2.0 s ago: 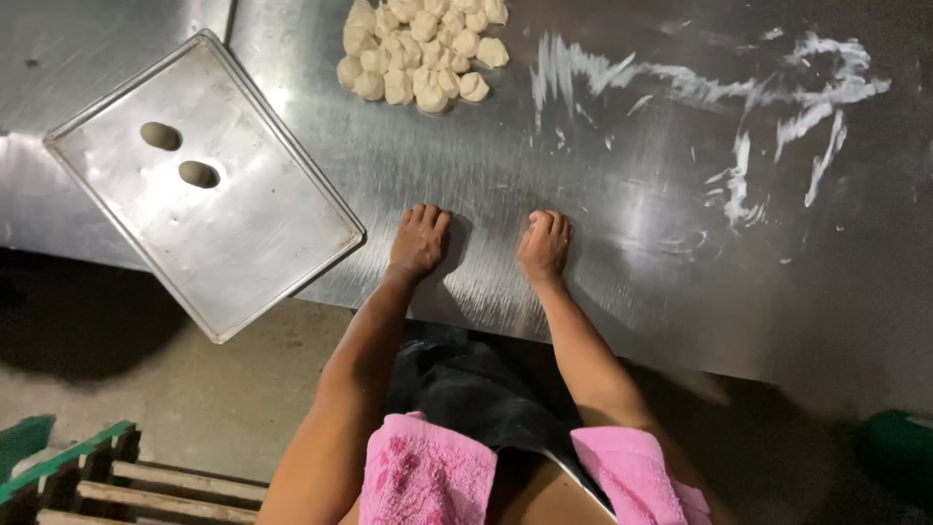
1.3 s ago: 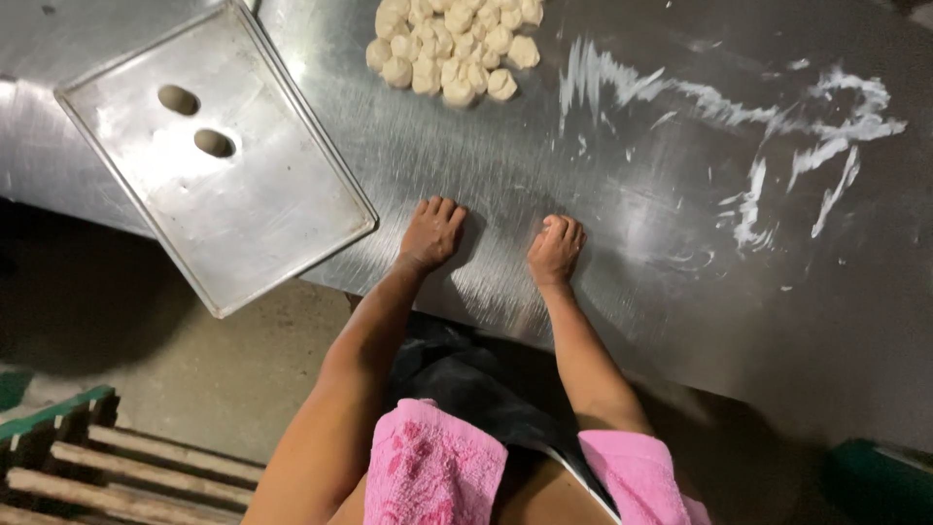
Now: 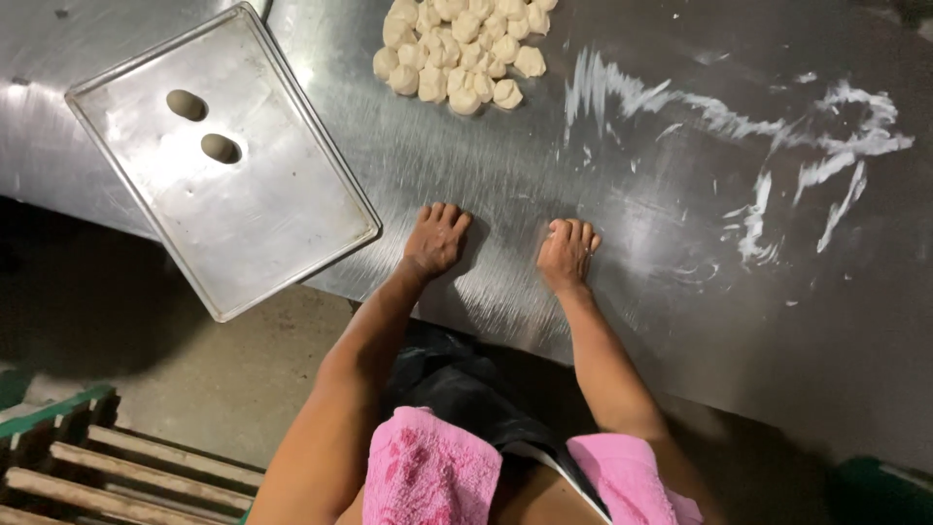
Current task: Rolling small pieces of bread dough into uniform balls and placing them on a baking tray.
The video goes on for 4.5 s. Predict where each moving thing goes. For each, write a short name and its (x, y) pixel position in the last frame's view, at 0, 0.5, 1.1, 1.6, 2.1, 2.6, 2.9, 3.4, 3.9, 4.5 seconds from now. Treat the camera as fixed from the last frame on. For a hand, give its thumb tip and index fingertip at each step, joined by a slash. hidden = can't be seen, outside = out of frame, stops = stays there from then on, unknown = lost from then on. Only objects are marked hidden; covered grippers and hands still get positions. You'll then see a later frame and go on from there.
small dough ball: (440, 233) (463, 192) (413, 213) (493, 187) (430, 220) (469, 212) (441, 195) (490, 238) (316, 198) (281, 162)
small dough ball: (564, 245) (558, 199) (588, 240) (576, 197) (599, 267) (554, 224) (594, 244) (551, 242) (444, 204) (310, 197)
left hand: (459, 234)/(464, 219) (479, 193)/(485, 175) (431, 211)/(431, 193) (504, 186)/(511, 175) (447, 226)/(448, 205) (476, 211)/(485, 194) (456, 206)/(458, 185) (488, 256)/(508, 236) (340, 206)/(321, 184) (314, 179)/(302, 165)
right hand: (552, 236)/(554, 225) (550, 190)/(555, 176) (575, 224)/(579, 219) (565, 183)/(570, 173) (580, 252)/(587, 243) (547, 217)/(550, 202) (584, 234)/(587, 222) (545, 250)/(554, 227) (445, 214)/(451, 189) (329, 217)/(318, 193)

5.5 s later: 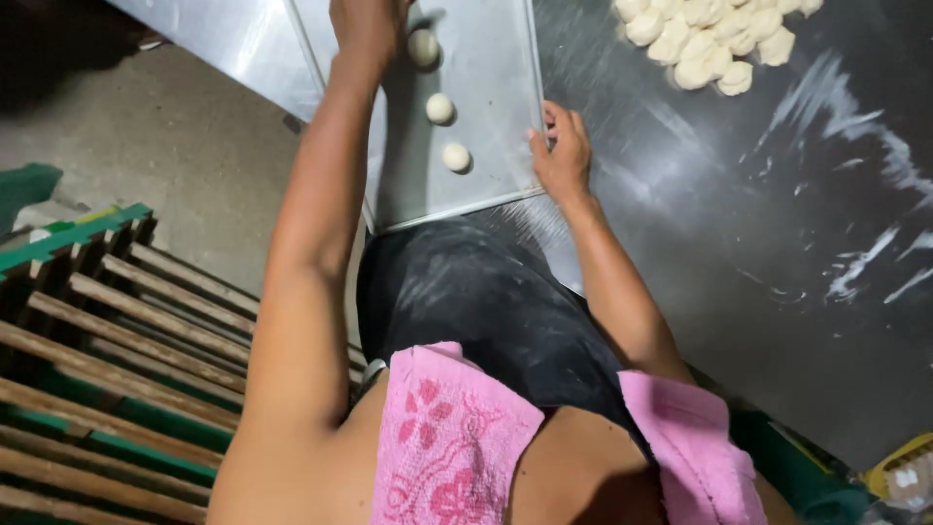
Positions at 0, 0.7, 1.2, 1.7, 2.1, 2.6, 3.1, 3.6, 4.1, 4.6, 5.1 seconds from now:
metal baking tray: (415, 58) (411, 60) (420, 46) (437, 35) stops
small dough ball: hidden hidden hidden hidden (593, 174) (545, 233) (619, 190) (542, 212) (652, 178) (543, 188) (654, 170)
small dough ball: hidden hidden hidden hidden (631, 172) (696, 303) (716, 235) (673, 307) (719, 220) (693, 292) (713, 207)
left hand: (407, 2)/(389, 10) (398, 174)/(380, 158) (347, 185)/(346, 185) (395, 138)/(383, 121) (594, 164)/(601, 166) (550, 243)/(573, 229) (651, 200)/(651, 185) (562, 218)/(571, 203) (675, 186)/(684, 174) (565, 192)/(572, 171) (677, 176)/(685, 167)
right hand: (531, 131)/(546, 101) (530, 121)/(543, 100) (530, 100)/(546, 84) (657, 52)/(659, 13) (617, 180)/(639, 167) (679, 295)/(695, 296) (697, 206)/(712, 206) (657, 283)/(664, 281) (701, 193)/(716, 194) (676, 267)/(684, 266) (703, 190)/(720, 184)

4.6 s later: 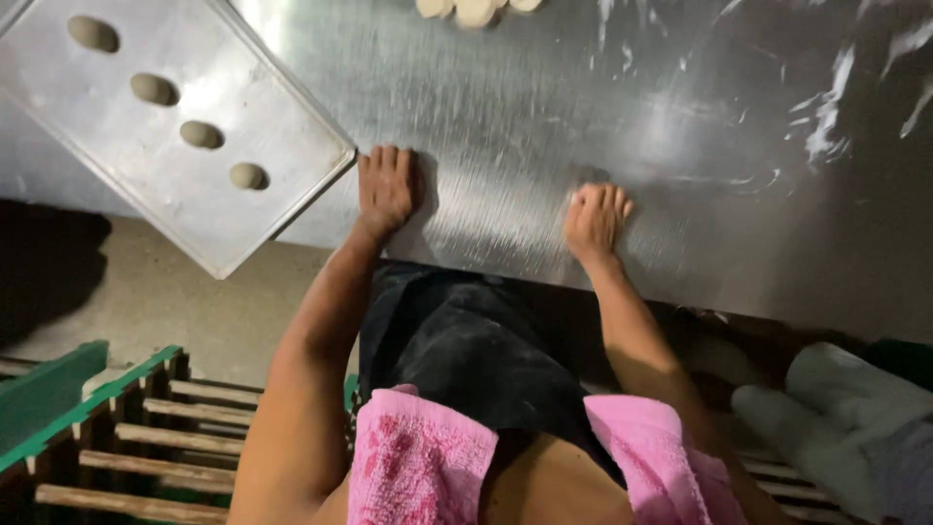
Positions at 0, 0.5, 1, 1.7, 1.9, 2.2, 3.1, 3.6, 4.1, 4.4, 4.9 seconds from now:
small dough ball: (389, 178) (462, 112) (401, 156) (456, 162) (404, 150) (483, 145) (124, 120) (97, 66) (91, 73) stops
small dough ball: (593, 213) (544, 118) (595, 186) (552, 161) (603, 175) (570, 134) (215, 47) outside outside stops
small dough ball: hidden hidden hidden hidden hidden hidden hidden hidden hidden outside (630, 153)
left hand: (412, 172)/(407, 152) (484, 109)/(488, 98) (430, 153)/(429, 139) (471, 163)/(476, 146) (435, 149)/(436, 125) (487, 145)/(498, 106) (191, 130)/(151, 106) (166, 82)/(140, 70) (163, 85)/(86, 62) (245, 70)/(206, 40) (521, 30)/outside
right hand: (569, 197)/(574, 191) (533, 110)/(540, 97) (579, 168)/(585, 157) (541, 146)/(539, 136) (587, 156)/(591, 144) (558, 117)/(580, 90) (272, 67)/(265, 30) (224, 26)/outside (340, 6)/outside outside (639, 151)/(650, 148)

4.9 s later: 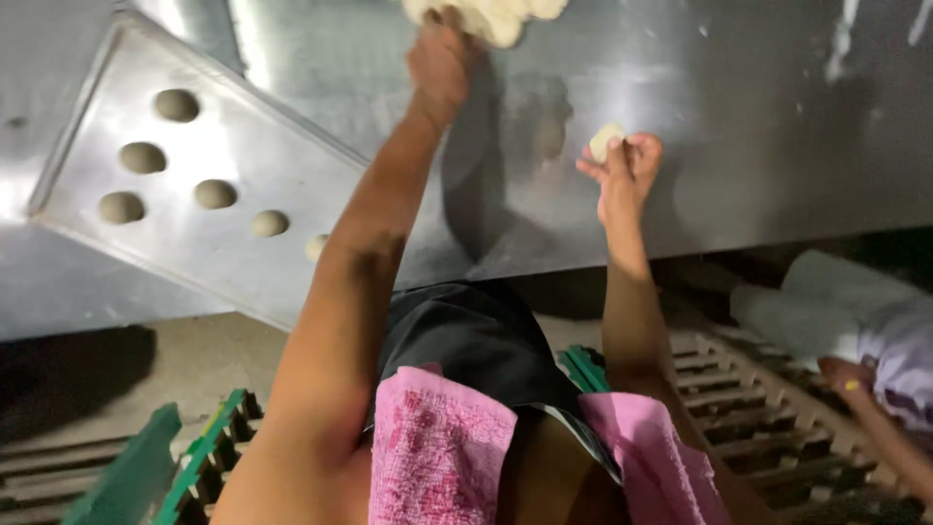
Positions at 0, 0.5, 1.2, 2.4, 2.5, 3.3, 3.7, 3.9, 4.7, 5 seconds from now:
small dough ball: (442, 26) (438, 184) (481, 189) (369, 213) (371, 199) (359, 207) (402, 152) (414, 178) (433, 196) (322, 238)
small dough ball: (606, 143) (648, 200) (544, 161) (579, 204) (579, 184) (557, 191) (519, 130) (499, 153) (509, 166) (479, 163)
left hand: (470, 39)/(452, 8) (454, 181)/(449, 160) (498, 180)/(498, 167) (398, 200)/(392, 181) (399, 189)/(393, 171) (392, 192)/(385, 174) (426, 148)/(430, 133) (434, 173)/(435, 157) (441, 204)/(451, 177) (343, 222)/(326, 213)
right hand: (615, 140)/(627, 133) (633, 201)/(640, 190) (524, 152)/(526, 142) (553, 186)/(560, 181) (558, 169)/(566, 166) (544, 174)/(550, 165) (509, 120)/(510, 108) (495, 143)/(491, 131) (508, 174)/(505, 143) (479, 167)/(482, 137)

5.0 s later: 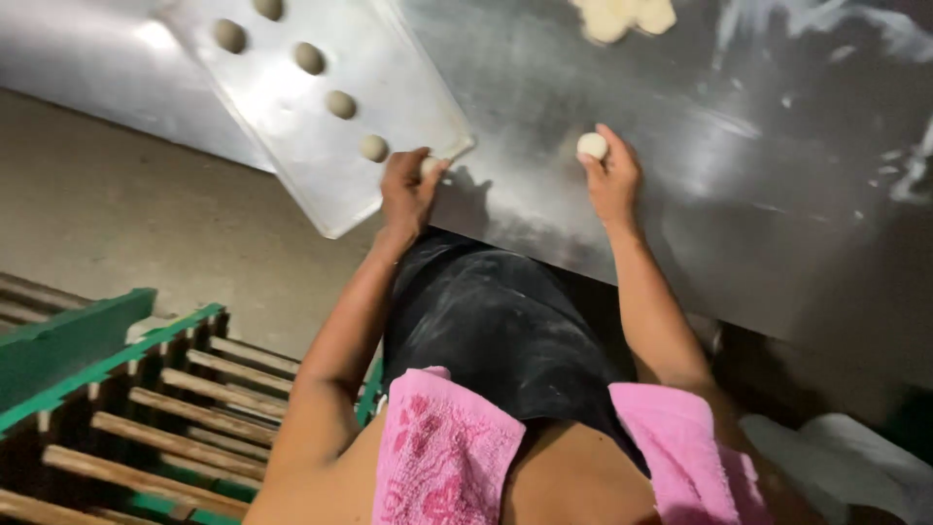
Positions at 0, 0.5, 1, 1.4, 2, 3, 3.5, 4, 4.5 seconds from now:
small dough ball: (430, 168) (245, 67) (233, 69) stops
small dough ball: (592, 147) (332, 19) (322, 9) stops
small dough ball: hidden hidden hidden hidden (510, 67) (500, 158) (543, 166) (537, 139) (508, 197)
small dough ball: hidden hidden hidden outside (542, 45) (682, 203) (627, 178) (683, 165) (641, 225)
left hand: (441, 164)/(427, 150) (280, 84)/(256, 62) (287, 90)/(254, 72) (267, 126)/(238, 112) (511, 93)/(507, 35) (525, 165)/(524, 151) (559, 177)/(567, 153) (561, 132)/(556, 124) (523, 192)/(531, 171)
right hand: (580, 154)/(595, 126) (351, 41)/(344, 9) (380, 32)/outside outside (542, 62)/(564, 48) (657, 188)/(668, 177) (613, 172)/(615, 157) (659, 140)/(675, 141) (629, 208)/(632, 196)

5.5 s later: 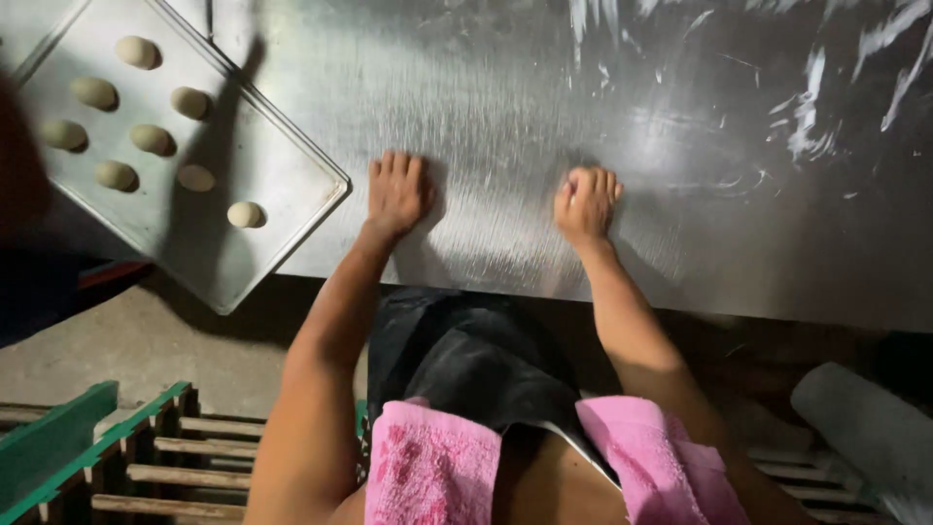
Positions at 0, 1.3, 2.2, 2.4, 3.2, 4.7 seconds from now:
small dough ball: (398, 182) (485, 186) (183, 187) (188, 184) (242, 203) hidden
small dough ball: (583, 197) (543, 167) (302, 126) (309, 127) (353, 162) (353, 162)
left hand: (429, 179)/(426, 163) (478, 202)/(496, 180) (204, 191)/(179, 179) (210, 190)/(190, 181) (298, 159)/(276, 147) outside
right hand: (564, 183)/(571, 172) (539, 176)/(547, 149) (261, 137)/(251, 114) (274, 137)/(262, 116) outside outside

